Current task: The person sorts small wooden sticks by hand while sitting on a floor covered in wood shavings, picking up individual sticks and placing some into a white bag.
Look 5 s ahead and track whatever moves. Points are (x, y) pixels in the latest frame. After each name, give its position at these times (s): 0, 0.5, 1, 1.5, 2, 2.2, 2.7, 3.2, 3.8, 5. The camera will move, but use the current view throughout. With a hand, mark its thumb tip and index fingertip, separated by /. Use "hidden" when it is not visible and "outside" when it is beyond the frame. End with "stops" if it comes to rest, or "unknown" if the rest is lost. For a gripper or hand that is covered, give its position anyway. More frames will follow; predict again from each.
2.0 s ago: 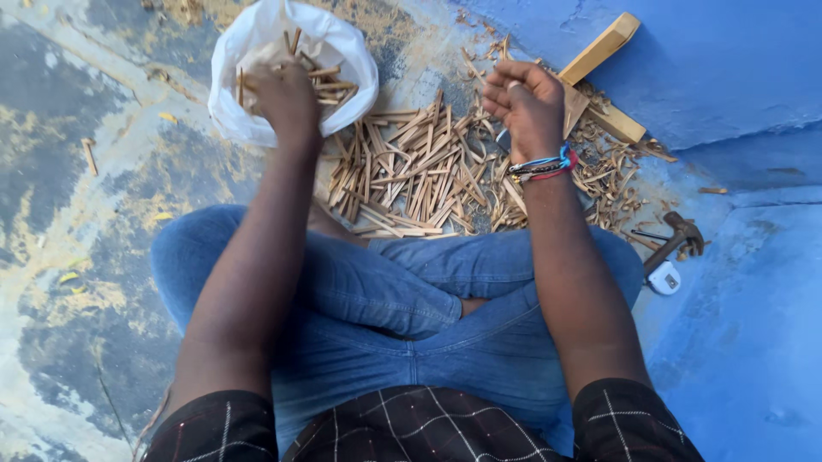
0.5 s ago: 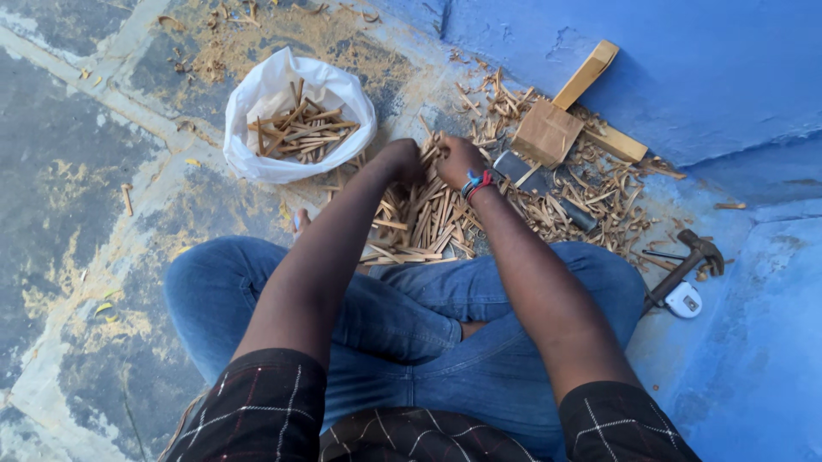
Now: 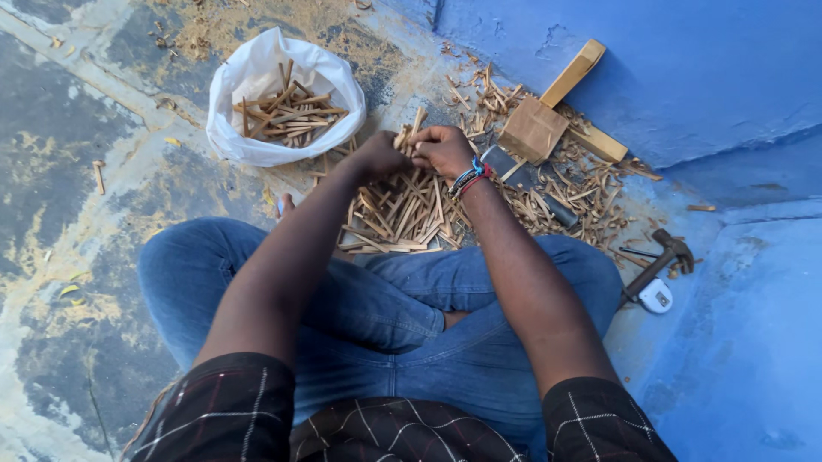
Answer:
large bundle of wooden sticks: (408, 139) (403, 142) (395, 157) (370, 135) (402, 150) (393, 131) (405, 140) (399, 173) (384, 157) (391, 152)
left hand: (413, 165)/(405, 155) (409, 170)/(407, 149) (407, 172)/(415, 169) (388, 135)/(395, 134) (418, 164)/(423, 164) (412, 145)/(411, 140) (423, 155)/(404, 132) (421, 176)/(423, 174) (398, 143)/(414, 145) (407, 161)/(403, 142)
right hand: (418, 148)/(411, 142) (428, 141)/(432, 146) (413, 140)/(407, 128) (357, 185)/(396, 118) (397, 140)/(400, 118) (441, 130)/(417, 121) (432, 146)/(404, 137) (417, 114)/(400, 129) (374, 219)/(356, 135) (407, 138)/(414, 143)

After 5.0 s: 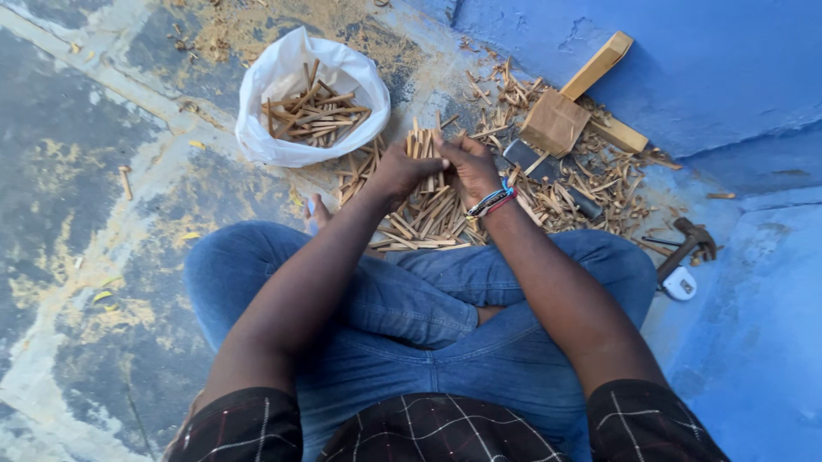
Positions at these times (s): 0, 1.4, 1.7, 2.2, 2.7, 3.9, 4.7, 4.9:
large bundle of wooden sticks: (425, 154) (408, 137) (410, 136) (413, 135) (407, 133) (401, 133) (395, 133) (408, 138)
left hand: (443, 163)/(437, 144) (429, 148)/(419, 135) (428, 146)/(421, 133) (426, 149)/(424, 138) (428, 146)/(416, 141) (421, 144)/(412, 140) (420, 138)/(407, 132) (432, 149)/(415, 140)
right hand: (440, 140)/(446, 145) (483, 120)/(461, 122) (471, 126)/(453, 125) (456, 140)/(446, 128) (468, 124)/(466, 129) (458, 127)/(444, 126) (456, 131)/(439, 116) (450, 129)/(441, 128)

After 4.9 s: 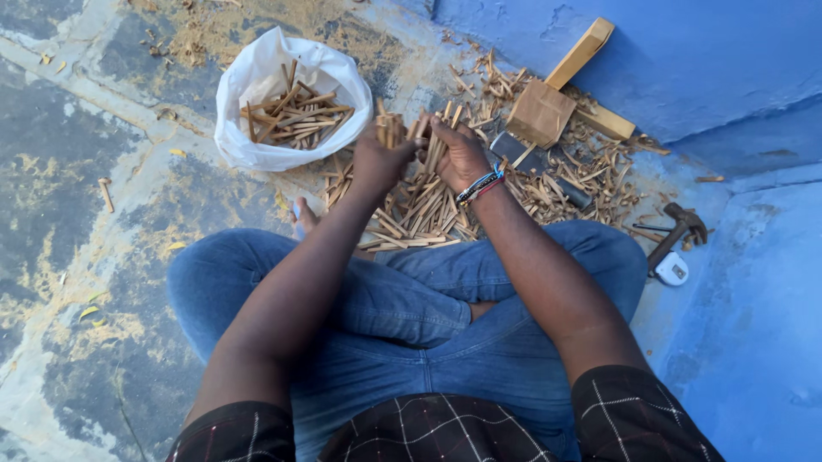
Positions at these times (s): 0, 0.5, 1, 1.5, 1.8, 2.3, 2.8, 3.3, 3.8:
large bundle of wooden sticks: (390, 132) (384, 136) (384, 137) (386, 134) (396, 138) (394, 139) (412, 159) (383, 145) (276, 84)
small bunch of wooden sticks: (441, 136) (449, 142) (456, 140) (451, 140) (440, 136) (442, 135) (456, 142) (462, 148) (330, 88)
left hand: (415, 143)/(398, 135) (407, 142)/(398, 136) (407, 147)/(395, 138) (409, 140)/(390, 125) (419, 145)/(409, 137) (420, 151)/(411, 146) (414, 175)/(409, 159) (385, 160)/(380, 152) (289, 98)/(276, 90)
right hand: (432, 122)/(424, 121) (453, 114)/(449, 120) (445, 115)/(445, 126) (442, 113)/(441, 127) (426, 126)/(430, 134) (424, 135)/(423, 136) (457, 115)/(452, 121) (457, 131)/(452, 132) (358, 88)/(367, 79)

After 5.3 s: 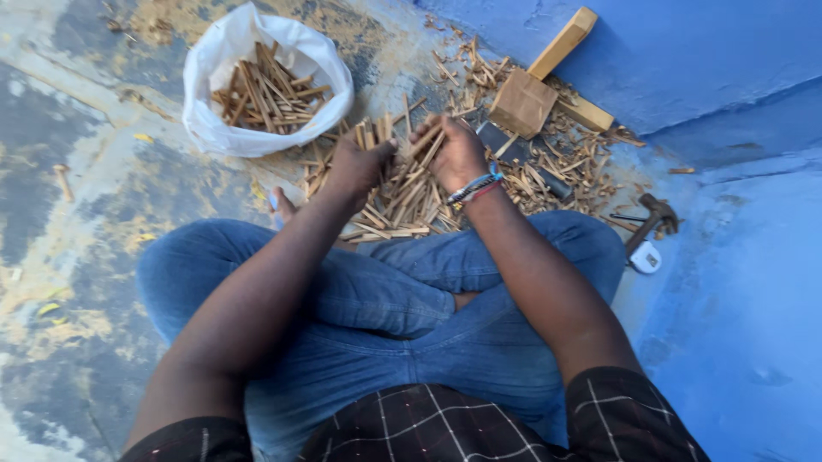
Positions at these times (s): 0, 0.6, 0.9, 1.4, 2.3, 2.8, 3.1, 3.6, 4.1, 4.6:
small bunch of wooden sticks: (429, 144) (422, 137) (423, 137) (424, 138) (452, 131) (433, 150) (429, 141) (427, 151) (435, 148) (445, 148)
right hand: (446, 111)/(432, 118) (436, 123)/(420, 118) (434, 125)/(415, 119) (434, 128)/(412, 120) (437, 124)/(428, 110) (435, 124)/(429, 128) (415, 130)/(416, 138) (413, 132)/(411, 146) (409, 133)/(412, 135) (414, 125)/(416, 135)

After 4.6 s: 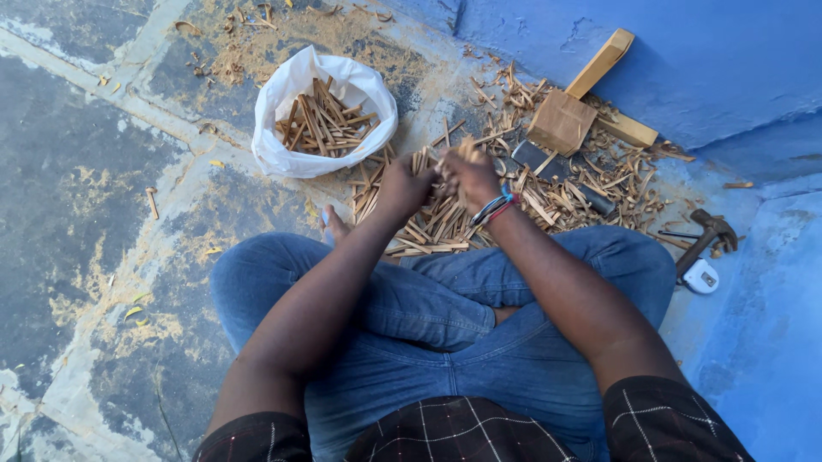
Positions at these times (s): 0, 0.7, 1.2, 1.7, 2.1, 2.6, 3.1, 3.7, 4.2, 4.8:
large bundle of wooden sticks: (421, 163) (410, 159) (409, 159) (410, 157) (381, 135) (341, 117) (407, 155) (410, 164) (408, 164) (419, 172)
small bunch of wooden sticks: (469, 155) (477, 165) (470, 167) (469, 164) (445, 182) (310, 124) stops
left hand: (433, 167)/(433, 168) (422, 159)/(425, 159) (421, 161)/(423, 154) (421, 156)/(420, 153) (384, 136)/(377, 116) (340, 116)/(323, 88) (410, 150)/(411, 126) (409, 156)/(416, 138) (407, 160)/(411, 138) (413, 165)/(412, 141)
right hand: (449, 147)/(451, 156) (470, 135)/(472, 141) (456, 140)/(454, 150) (455, 141)/(455, 148) (436, 165)/(432, 167) (420, 118)/(418, 119) (461, 176)/(449, 166) (447, 188)/(446, 190) (457, 192)/(457, 196) (453, 157)/(454, 154)

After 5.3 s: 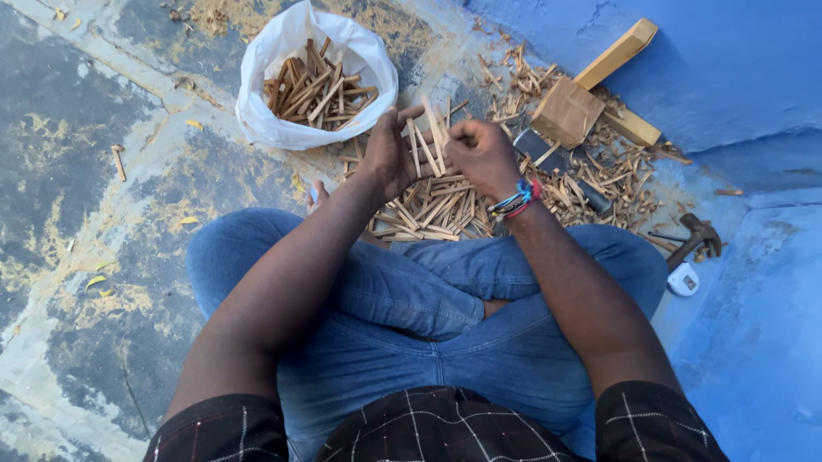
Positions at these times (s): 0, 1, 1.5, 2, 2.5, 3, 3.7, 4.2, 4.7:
large bundle of wooden sticks: (421, 149) (410, 139) (405, 131) (421, 138) (420, 133) (425, 133) stops
few thin wooden sticks: (435, 126) (453, 120) (456, 126) (451, 136) (448, 132) (450, 131) (454, 131) (448, 134) (450, 140)
left hand: (391, 108)/(426, 111) (418, 141)/(420, 127) (422, 140)/(420, 128) (440, 158)/(431, 138) (435, 143)/(432, 131) stops
right hand: (448, 144)/(446, 142) (457, 146)/(447, 148) (456, 145)/(455, 142) (443, 155)/(442, 151) (439, 149)/(435, 144) (438, 156)/(434, 152) (443, 148)/(437, 145) (441, 148)/(437, 140) (443, 146)/(434, 132)

